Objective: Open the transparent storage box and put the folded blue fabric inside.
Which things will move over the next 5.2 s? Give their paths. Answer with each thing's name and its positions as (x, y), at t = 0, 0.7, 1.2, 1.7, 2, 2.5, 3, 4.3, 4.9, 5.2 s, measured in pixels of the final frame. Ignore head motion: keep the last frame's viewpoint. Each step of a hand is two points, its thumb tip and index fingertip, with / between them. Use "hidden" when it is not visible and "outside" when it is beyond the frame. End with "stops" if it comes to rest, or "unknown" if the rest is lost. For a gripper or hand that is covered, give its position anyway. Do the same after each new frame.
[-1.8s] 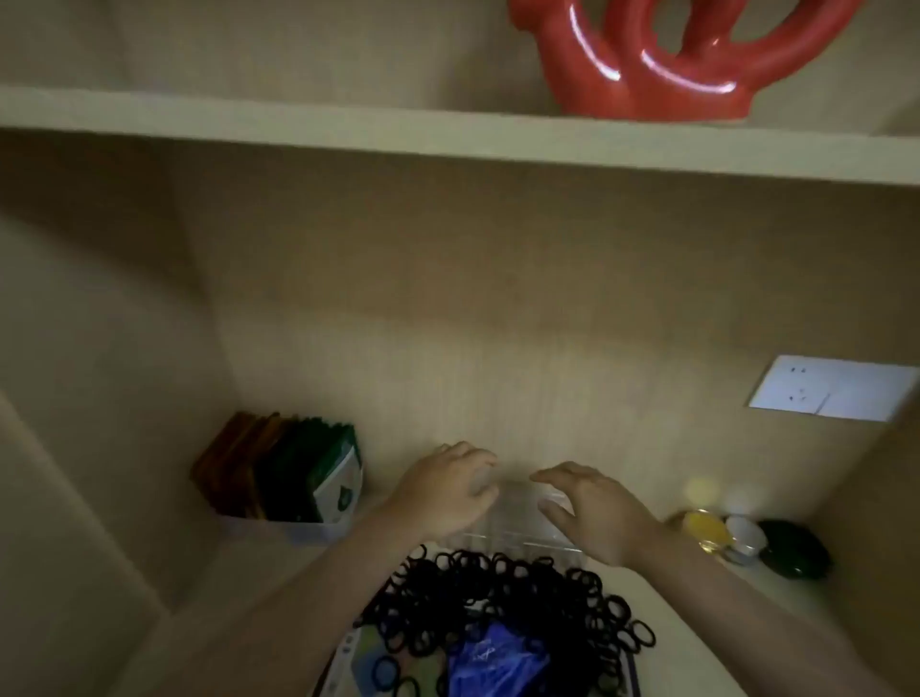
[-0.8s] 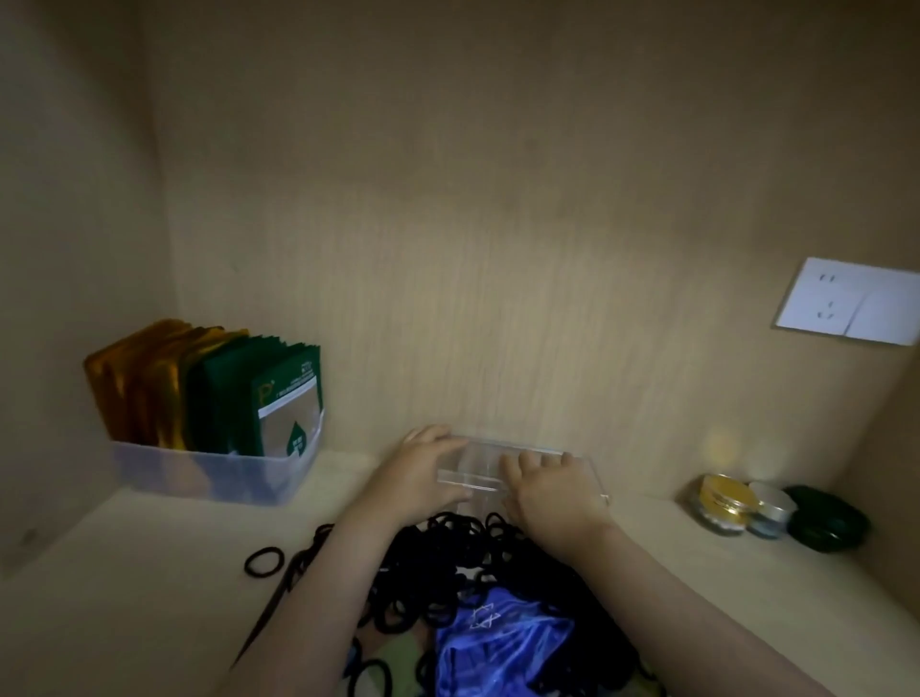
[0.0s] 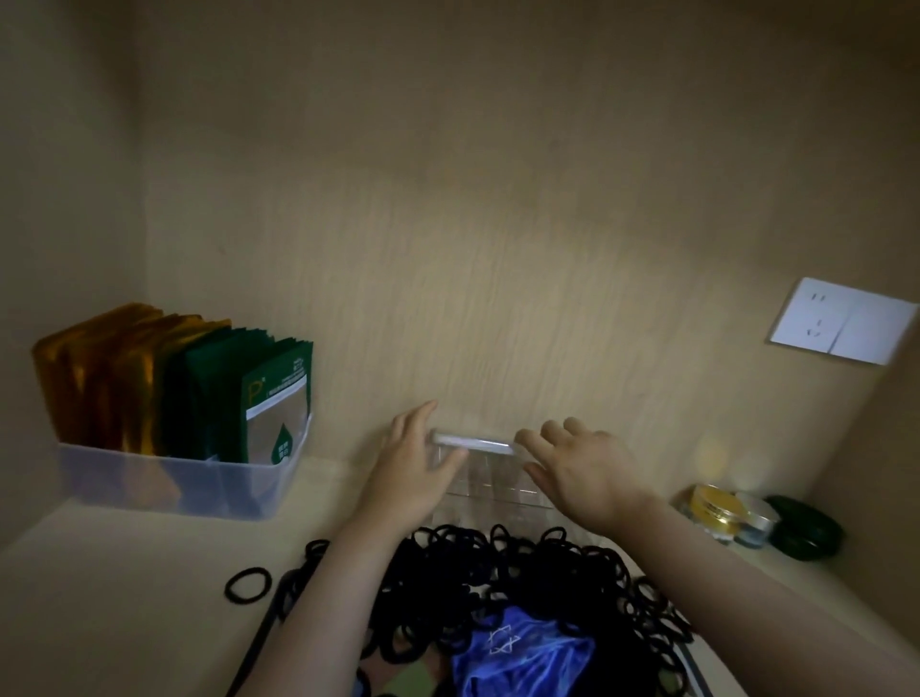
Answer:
transparent storage box with hinged lid: (503, 479) (518, 471) (528, 484) (561, 507) stops
blue satin fabric band: (519, 657) (519, 657) (519, 657) outside outside (476, 564) (529, 530) (518, 513) (501, 487) (504, 478)
left hand: (467, 447)/(434, 395) (445, 477)/(474, 432) (450, 493)/(465, 437) (505, 630)/(494, 621) (505, 652)/(501, 636) (498, 457)/(509, 463) (549, 422)/(537, 427) (541, 432)/(499, 375) (505, 432)/(520, 449) (528, 444)/(529, 442)
right hand: (526, 464)/(533, 450) (534, 481)/(532, 432) (540, 509)/(516, 465) (525, 665)/(500, 627) (505, 645)/(507, 630) (500, 514)/(492, 496) (554, 419)/(531, 415) (524, 436)/(549, 410) (518, 457)/(514, 436) (527, 443)/(524, 444)

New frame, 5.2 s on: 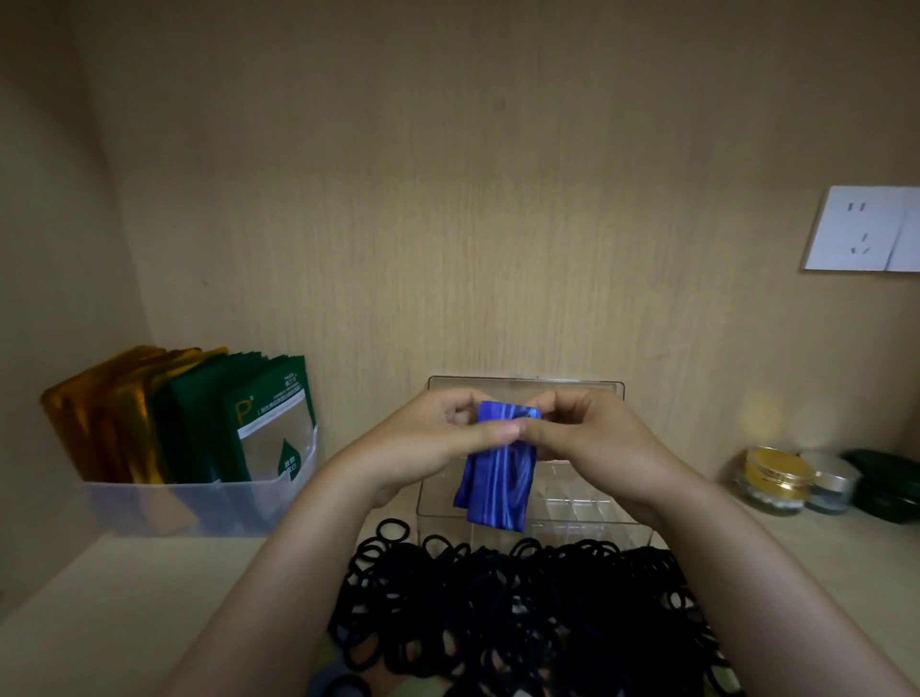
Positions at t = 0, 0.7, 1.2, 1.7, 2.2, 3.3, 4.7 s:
blue satin fabric band: (499, 466) (510, 442) (509, 447) (514, 437) (513, 440) (463, 448) (427, 495)
left hand: (511, 425)/(517, 423) (498, 410)/(513, 403) (503, 411)/(513, 403) (494, 419)/(513, 413) (504, 430)/(513, 407) (463, 471)/(451, 436) (421, 501)/(431, 471)
right hand: (514, 425)/(511, 426) (530, 412)/(520, 403) (523, 418)/(521, 396) (526, 426)/(518, 409) (522, 432)/(516, 403) (467, 450)/(453, 449) (430, 486)/(443, 496)

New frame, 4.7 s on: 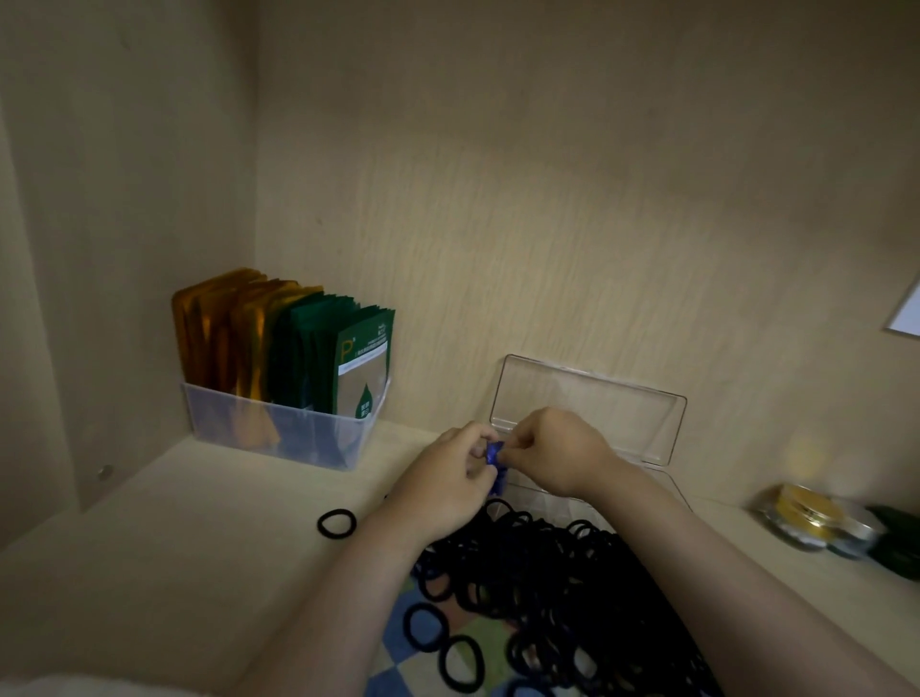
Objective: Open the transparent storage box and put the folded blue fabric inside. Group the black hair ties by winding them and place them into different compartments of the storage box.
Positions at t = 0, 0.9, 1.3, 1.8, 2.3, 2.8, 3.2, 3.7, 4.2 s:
blue satin fabric band: (494, 463) (494, 484) stops
bundle of black hair ties: hidden hidden hidden hidden (523, 536) (549, 483) (535, 486) (473, 464) (484, 466)
left hand: (493, 466)/(505, 442) (494, 466)/(488, 453) (494, 464)/(493, 456) (504, 477)/(510, 479) (504, 536)/(499, 536) (516, 479)/(524, 473) (533, 457)/(553, 472) (475, 456)/(483, 440) (485, 452)/(490, 435)
right hand: (502, 455)/(510, 466) (502, 465)/(486, 451) (504, 462)/(477, 461) (554, 501)/(523, 500) (541, 549)/(533, 534) (555, 478)/(542, 476) (536, 476)/(524, 473) (521, 482)/(535, 496) (515, 512)/(522, 526)

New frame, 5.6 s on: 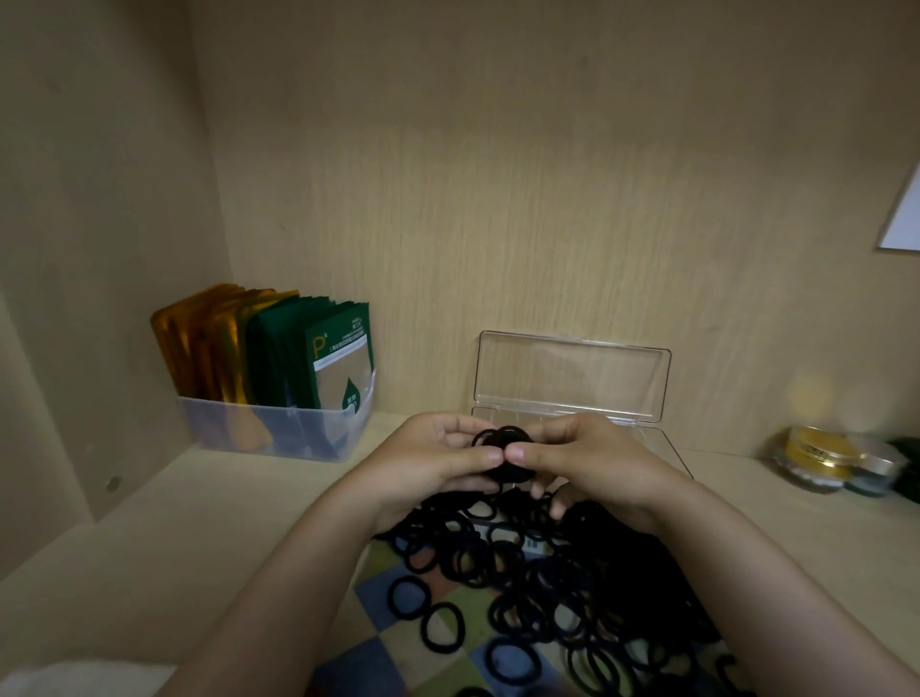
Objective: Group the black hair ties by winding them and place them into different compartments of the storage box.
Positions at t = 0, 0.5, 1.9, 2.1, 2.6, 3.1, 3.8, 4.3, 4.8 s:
bundle of black hair ties: (505, 453) (530, 425) (498, 462) stops
bundle of black hair ties: hidden hidden hidden hidden (502, 505) (510, 457) (508, 449) (493, 459) (433, 431)
left hand: (502, 454)/(505, 436) (453, 408)/(466, 391) (497, 466)/(504, 433) (482, 447)/(489, 419) (491, 502)/(488, 486) (513, 462)/(511, 430) (473, 434)/(477, 438) (492, 462)/(498, 448) (430, 426)/(434, 420)
right hand: (504, 453)/(496, 453) (526, 416)/(530, 428) (513, 432)/(488, 435) (512, 447)/(484, 439) (529, 509)/(489, 488) (512, 463)/(509, 469) (507, 443)/(495, 455) (487, 451)/(494, 461) (462, 563)/(457, 537)

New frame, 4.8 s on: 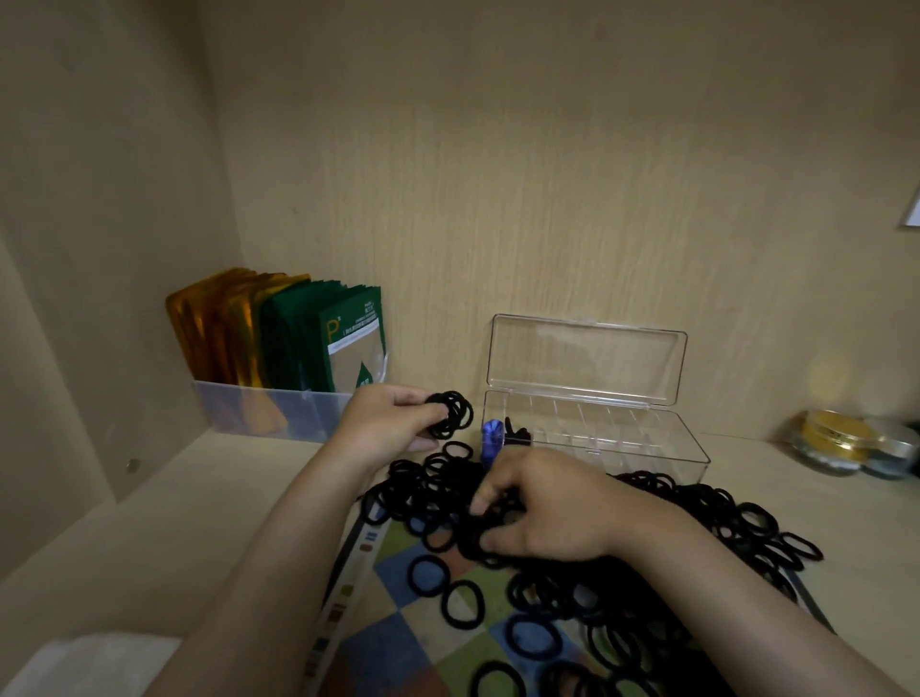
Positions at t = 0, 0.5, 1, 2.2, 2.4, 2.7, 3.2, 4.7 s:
bundle of black hair ties: (448, 414) (465, 431) (520, 442) (548, 393) (525, 382) (511, 405) (518, 429) hidden
left hand: (445, 409)/(449, 402) (466, 420)/(468, 413) (514, 435)/(520, 433) (482, 403)/(489, 392) (491, 421)/(494, 389) (500, 437)/(496, 388) (501, 433)/(505, 396) (454, 449)/(468, 447)
right hand: (480, 543)/(475, 518) (479, 507)/(479, 509) (524, 429)/(525, 446) (544, 387)/(546, 400) (521, 371)/(533, 388) (505, 396)/(527, 414) (515, 415)/(518, 416) (477, 455)/(466, 455)

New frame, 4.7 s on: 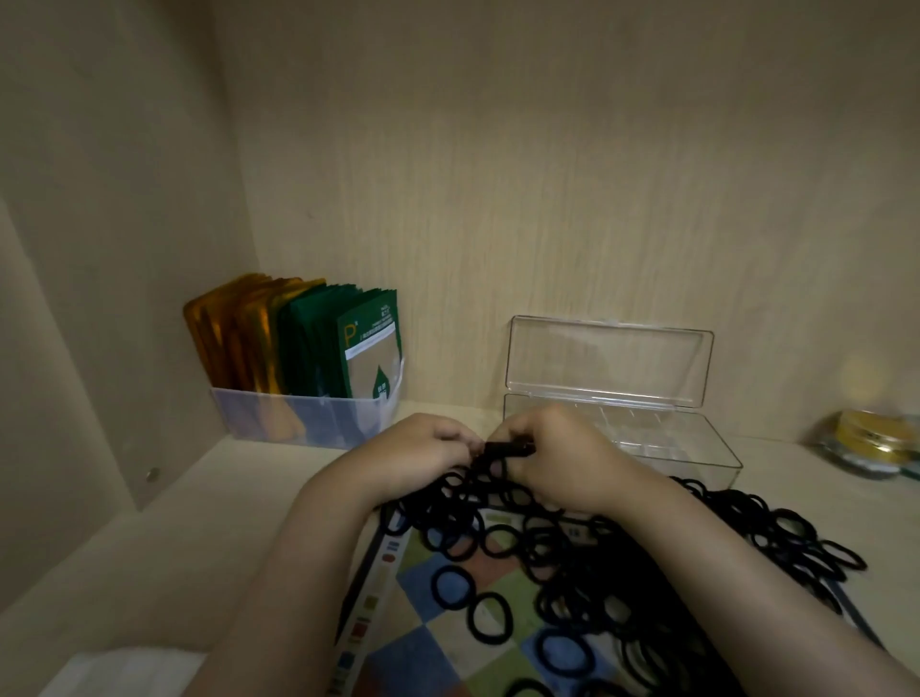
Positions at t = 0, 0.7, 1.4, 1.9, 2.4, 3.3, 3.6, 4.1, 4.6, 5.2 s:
bundle of black hair ties: (496, 456) (482, 451) (485, 459) (450, 441) (485, 447) (478, 449) (480, 443) (424, 437) (430, 439) (484, 450)
left hand: (475, 455)/(490, 454) (464, 445)/(467, 457) (475, 442)/(491, 452) (450, 430)/(455, 441) (474, 419)/(503, 432) (484, 434)/(491, 437) (478, 424)/(500, 432) (423, 422)/(435, 417) (428, 426)/(435, 420) (463, 426)/(487, 428)
right hand: (499, 462)/(488, 462) (501, 449)/(488, 468) (479, 461)/(486, 420) (506, 440)/(491, 424) (475, 429)/(480, 429) (478, 424)/(476, 425) (485, 415)/(487, 423) (467, 454)/(463, 448) (458, 520)/(469, 519) (488, 436)/(493, 449)

